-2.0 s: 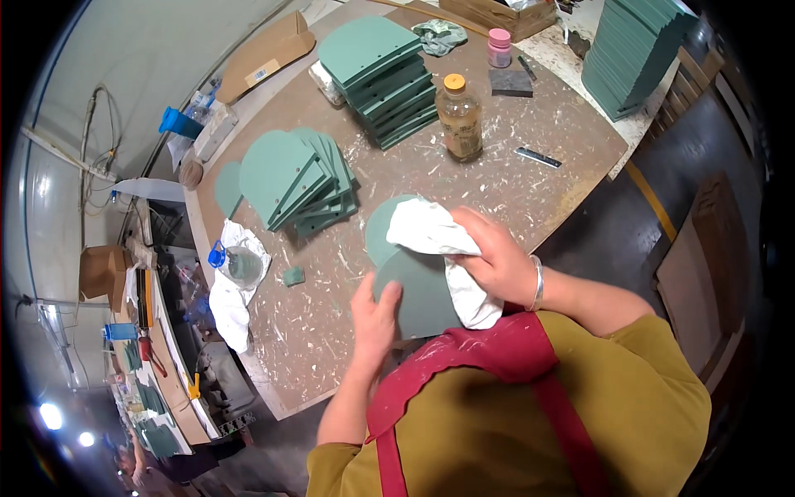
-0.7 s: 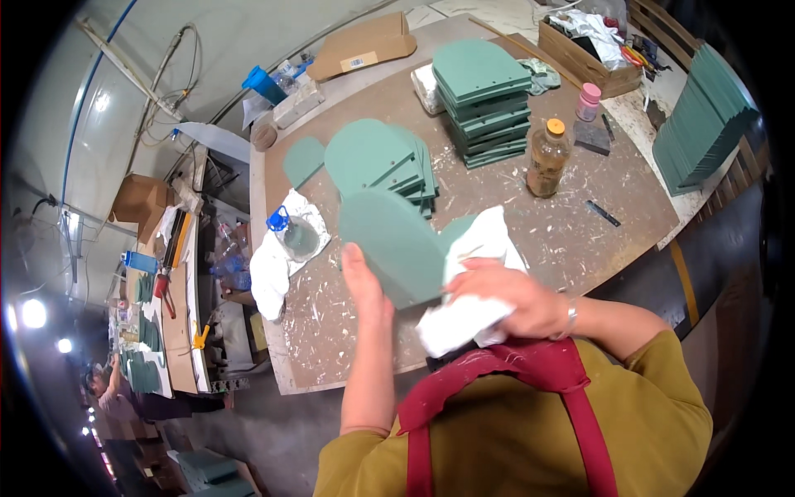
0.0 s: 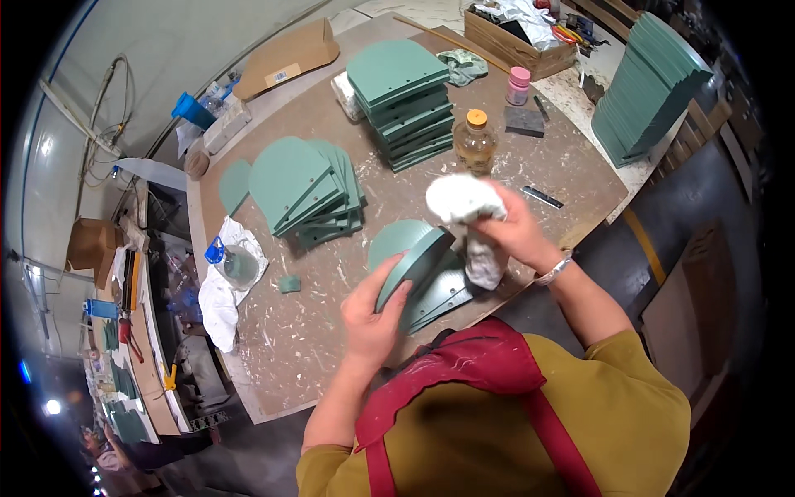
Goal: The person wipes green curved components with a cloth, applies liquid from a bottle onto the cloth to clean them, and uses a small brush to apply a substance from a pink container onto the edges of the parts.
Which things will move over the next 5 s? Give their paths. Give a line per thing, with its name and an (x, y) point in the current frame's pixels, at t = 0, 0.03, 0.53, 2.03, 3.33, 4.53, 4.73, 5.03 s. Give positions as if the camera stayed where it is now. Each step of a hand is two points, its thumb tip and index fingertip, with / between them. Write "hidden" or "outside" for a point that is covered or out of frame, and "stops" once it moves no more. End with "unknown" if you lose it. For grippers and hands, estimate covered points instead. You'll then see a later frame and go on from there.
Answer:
white wiping cloth: (470, 211) (469, 203) (447, 247) (475, 273) (362, 293) (480, 256) (502, 241) (474, 241)
green arch-shaped panel: (414, 271) (413, 271) (415, 290) (405, 308) (374, 324) (413, 305) (388, 301) (350, 281)
left hand: (405, 285)/(394, 258) (405, 285)/(394, 261) (402, 305)/(389, 280) (383, 326)/(368, 304) (382, 332)/(370, 309) (378, 348)/(376, 328) (361, 341)/(351, 321) (295, 270)/(303, 256)
right hand: (472, 224)/(459, 190) (466, 229)/(452, 193) (440, 224)/(428, 224) (446, 227)/(444, 218) (399, 292)/(381, 274) (472, 233)/(470, 225) (490, 208)/(487, 203) (482, 223)/(474, 210)

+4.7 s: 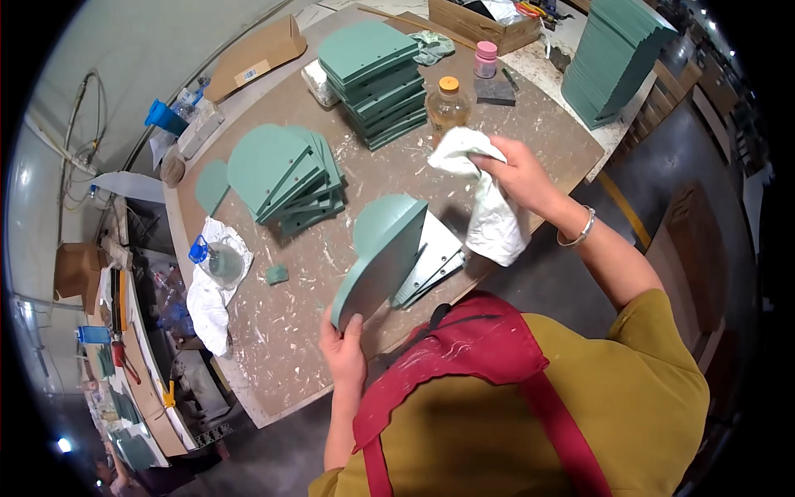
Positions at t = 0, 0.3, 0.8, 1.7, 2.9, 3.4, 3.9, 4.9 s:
white wiping cloth: (487, 199) (460, 198) (493, 219) (298, 143) (276, 240) (299, 224) (349, 281) (324, 213)
green arch-shaped panel: (380, 267) (340, 246) (261, 164) (241, 161) stops
left hand: (356, 317)/(344, 297) (282, 250)/(290, 236) (231, 140)/(242, 146) (275, 142)/(261, 129) (268, 142)/(257, 134) (270, 137)/(259, 130) (269, 138)/(258, 130) (248, 152)/(239, 142)
right hand: (472, 166)/(469, 164) (465, 179)/(457, 169) (497, 201)/(488, 194) (269, 188)/(262, 183) (283, 226)/(270, 218) (271, 192)/(256, 183) (317, 251)/(316, 240) (312, 194)/(289, 170)

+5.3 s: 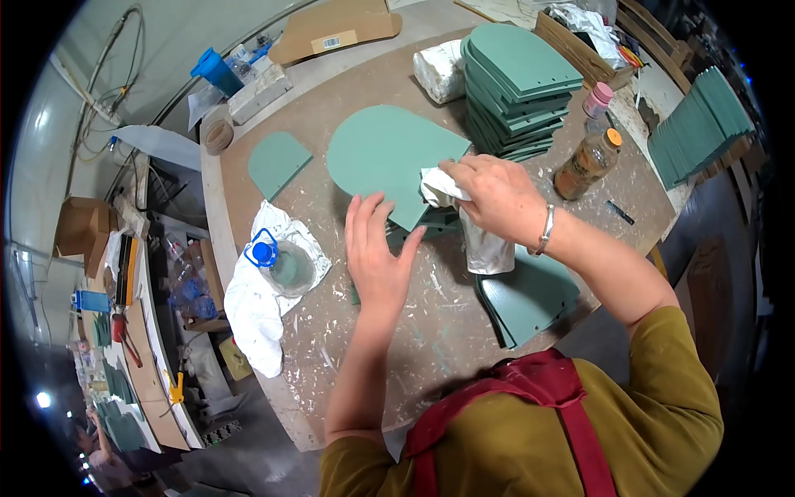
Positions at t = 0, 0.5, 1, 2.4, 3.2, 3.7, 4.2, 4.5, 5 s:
white wiping cloth: (475, 230) (475, 234) (463, 189) (452, 279) (580, 286) (567, 289) (542, 312) (535, 331) (565, 317)
green arch-shaped panel: (393, 159) (397, 158) (409, 158) stops
left hand: (417, 232)/(392, 209) (409, 231)/(391, 218) (372, 121)/(362, 105) (378, 118)/(366, 105) (367, 122)/(356, 103) (525, 242)/(522, 222) stops
right hand: (464, 197)/(450, 170) (466, 201)/(452, 174) (405, 227)/(388, 218) (465, 278)/(458, 267) (589, 264)/(580, 251) (535, 313)/(535, 307) (537, 302)/(533, 289) (531, 330)/(530, 321) (556, 291)/(560, 280)

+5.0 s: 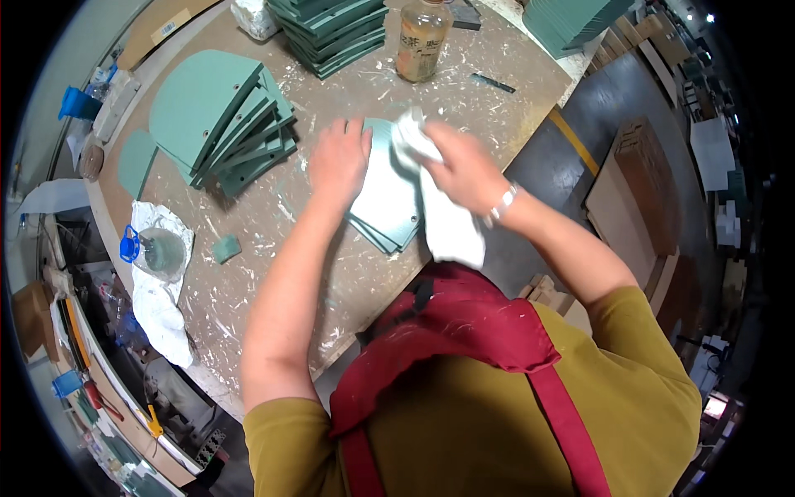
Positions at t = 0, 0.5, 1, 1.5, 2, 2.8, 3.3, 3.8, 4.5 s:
white wiping cloth: (441, 205) (490, 193) (485, 162) (504, 79) (490, 101) (464, 99) (474, 83) (493, 120) (413, 216)
plastic bottle with orange cap: (422, 39) (422, 39) (422, 39) (422, 39) (452, 88) (399, 81) (408, 48) (400, 42) (400, 42)
left hand: (370, 136)/(362, 122) (376, 133)/(368, 110) (438, 106)/(449, 116) (428, 81)/(387, 43) (438, 117)/(440, 67) (381, 103)/(407, 55) (409, 74)/(395, 33) (373, 101)/(355, 82) (364, 131)/(356, 123)
right hand: (418, 177)/(419, 164) (496, 172)/(481, 172) (496, 129)/(471, 126) (527, 65)/(502, 57) (508, 70)/(478, 68) (484, 74)/(455, 78) (504, 62)/(472, 59) (506, 100)/(482, 97) (423, 227)/(415, 218)

